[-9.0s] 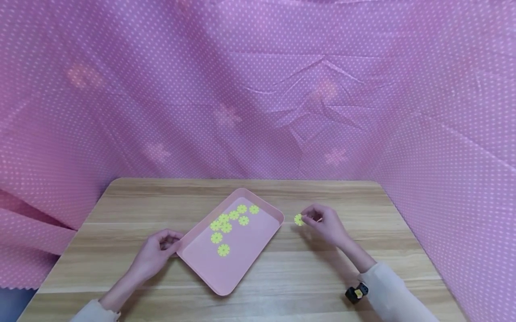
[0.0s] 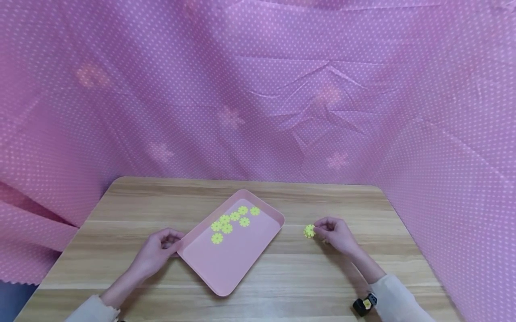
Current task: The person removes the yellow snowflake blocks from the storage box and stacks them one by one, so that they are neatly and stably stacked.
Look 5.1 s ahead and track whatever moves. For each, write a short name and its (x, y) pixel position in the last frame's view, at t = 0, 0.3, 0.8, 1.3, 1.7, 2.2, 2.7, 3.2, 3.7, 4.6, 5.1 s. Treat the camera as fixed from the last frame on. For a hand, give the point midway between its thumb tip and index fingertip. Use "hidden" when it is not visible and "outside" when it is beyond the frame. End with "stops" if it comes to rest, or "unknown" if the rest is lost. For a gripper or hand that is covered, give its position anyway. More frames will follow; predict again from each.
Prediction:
right hand: (310, 227) (310, 229) (309, 230) (308, 230) (308, 230) (308, 229) (302, 224) (286, 215) (271, 215) (248, 223) (242, 224)

